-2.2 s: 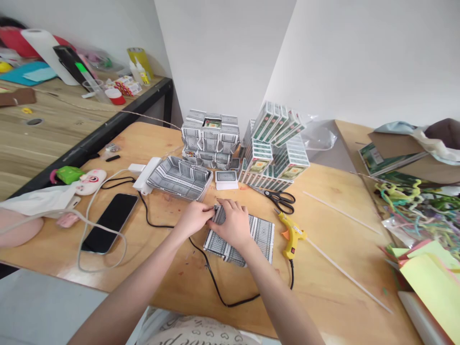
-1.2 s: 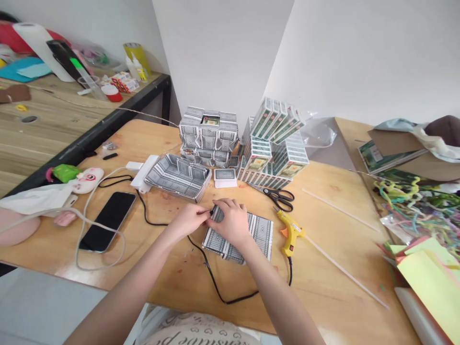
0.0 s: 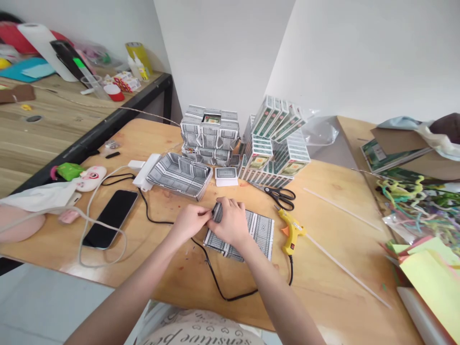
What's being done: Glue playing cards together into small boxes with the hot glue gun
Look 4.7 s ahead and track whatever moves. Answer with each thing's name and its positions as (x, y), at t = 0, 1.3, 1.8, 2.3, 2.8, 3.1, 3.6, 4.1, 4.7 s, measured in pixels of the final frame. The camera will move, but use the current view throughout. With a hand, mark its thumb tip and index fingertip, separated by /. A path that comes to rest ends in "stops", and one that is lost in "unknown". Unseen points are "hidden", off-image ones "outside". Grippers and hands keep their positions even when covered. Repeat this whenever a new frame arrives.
gray patterned playing-card box: (239, 233) (240, 234) (239, 232) (233, 235) (228, 227) (228, 222) (225, 232) (237, 250) (240, 254)
left hand: (213, 213)/(212, 221) (214, 214)/(217, 206) (216, 214)/(216, 206) (215, 221)/(221, 205) (214, 241)/(225, 203) (214, 239)/(222, 199) (215, 221)/(228, 187) (216, 229)/(228, 206) (223, 236)/(229, 213)
right hand: (211, 219)/(217, 202) (211, 219)/(217, 202) (217, 256)/(221, 206) (210, 267)/(221, 215) (218, 253)/(221, 205) (223, 243)/(226, 200) (232, 213)/(230, 189) (230, 211)/(224, 215) (230, 215)/(222, 221)

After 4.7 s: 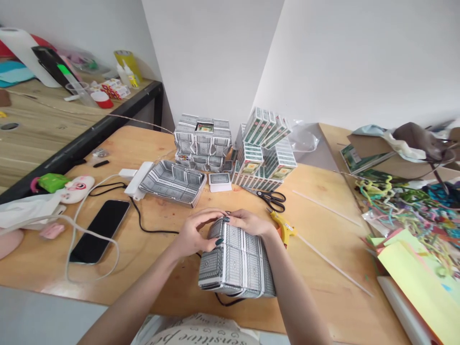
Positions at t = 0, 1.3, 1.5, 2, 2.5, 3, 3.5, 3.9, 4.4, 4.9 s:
left hand: (220, 241)/(225, 218) (215, 218)/(220, 219) (213, 220)/(218, 214) (210, 220)/(213, 214) (210, 217)/(212, 217) stops
right hand: (226, 220)/(218, 226) (223, 216)/(220, 219) (224, 214)/(220, 212) (222, 211)/(213, 207) (215, 213)/(215, 217) (216, 213)/(215, 218) (216, 214)/(214, 220) (216, 212)/(213, 217) (220, 208)/(215, 212) (220, 210)/(217, 214)

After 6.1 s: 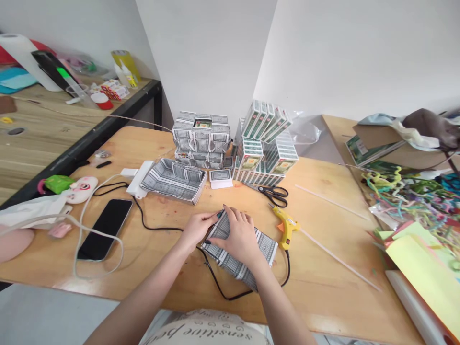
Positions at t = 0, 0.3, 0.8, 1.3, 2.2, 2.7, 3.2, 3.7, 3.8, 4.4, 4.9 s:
left hand: (221, 216)/(224, 214) (221, 217)/(223, 219) (219, 216)/(221, 221) (221, 215)/(223, 217) (221, 213)/(220, 223) (221, 214)/(220, 221) (221, 214)/(216, 224) (219, 216)/(218, 224) (218, 217)/(219, 224) (220, 218)/(221, 224) (220, 217)/(223, 212)

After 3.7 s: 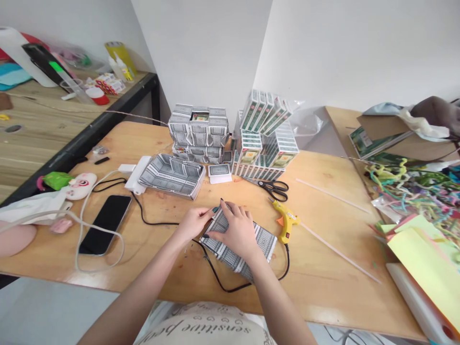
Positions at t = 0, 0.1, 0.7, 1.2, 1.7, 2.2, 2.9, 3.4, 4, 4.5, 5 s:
gray patterned playing-card box: (239, 242) (239, 243) (239, 242) (239, 243) (239, 242) (239, 242) (236, 240) (234, 235) (230, 225) (240, 229) (240, 231)
left hand: (217, 211)/(217, 219) (216, 212)/(217, 219) (218, 213)/(219, 218) (219, 212)/(221, 207) (219, 213)/(220, 207) (219, 214)/(219, 206) (216, 219)/(222, 210) (208, 238)/(213, 205) (203, 209)/(208, 203) (212, 213)/(218, 213) (213, 216)/(221, 212)
right hand: (210, 229)/(222, 201) (210, 229)/(222, 201) (210, 229)/(226, 200) (212, 229)/(224, 203) (216, 222)/(227, 201) (205, 255)/(226, 206) (214, 259)/(220, 230) (215, 258)/(218, 254) (263, 225)/(270, 220) (277, 222)/(294, 227) (289, 233)/(291, 235)

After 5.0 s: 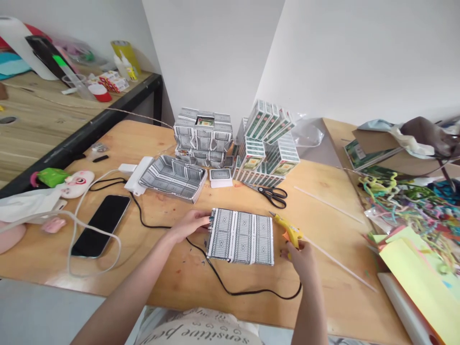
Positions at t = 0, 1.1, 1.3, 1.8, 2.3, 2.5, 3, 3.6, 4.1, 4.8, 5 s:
yellow hot glue gun: (290, 234) (238, 201) (235, 199) (228, 197) (225, 196) (226, 196) (227, 199) (232, 202) (232, 205) (232, 210) (232, 212)
left hand: (215, 221)/(222, 217) (217, 224)/(224, 219) (217, 223)/(224, 218) (217, 224)/(225, 218) (216, 225)/(226, 218) (216, 225)/(225, 218) (218, 224)/(225, 217) (218, 232)/(224, 217) (217, 237)/(224, 215) (217, 238)/(225, 216) (217, 218)/(222, 217)
right hand: (287, 240)/(289, 242) (241, 212)/(250, 204) (243, 208)/(247, 200) (246, 203)/(239, 190) (245, 200)/(237, 194) (245, 201)/(238, 194) (246, 204)/(240, 198) (249, 207)/(242, 197) (250, 212)/(245, 206) (249, 218)/(245, 213) (249, 220)/(244, 212)

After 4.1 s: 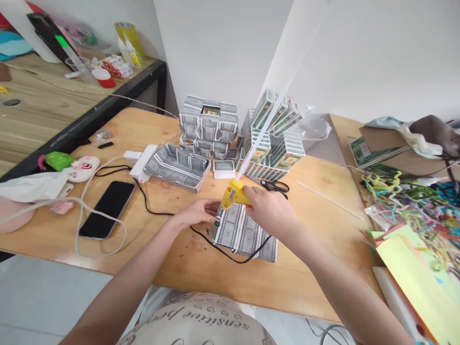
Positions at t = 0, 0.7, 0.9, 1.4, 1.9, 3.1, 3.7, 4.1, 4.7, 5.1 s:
yellow hot glue gun: (236, 195) (236, 199) (236, 201) (244, 213) (303, 222) (290, 223) stops
left hand: (219, 225)/(227, 205) (219, 226)/(227, 205) (220, 207)/(224, 207) (222, 206)/(224, 208) (223, 206)/(225, 208) (224, 208)/(224, 207) (223, 209)/(221, 206) (225, 209)/(224, 205) stops
right hand: (253, 202)/(248, 196) (252, 208)/(247, 202) (252, 209)/(247, 202) (255, 220)/(250, 209) (294, 225)/(300, 234) (233, 201)/(232, 210) (235, 199)/(232, 208) (237, 198)/(234, 208) (237, 197)/(236, 209) (236, 197)/(228, 207)

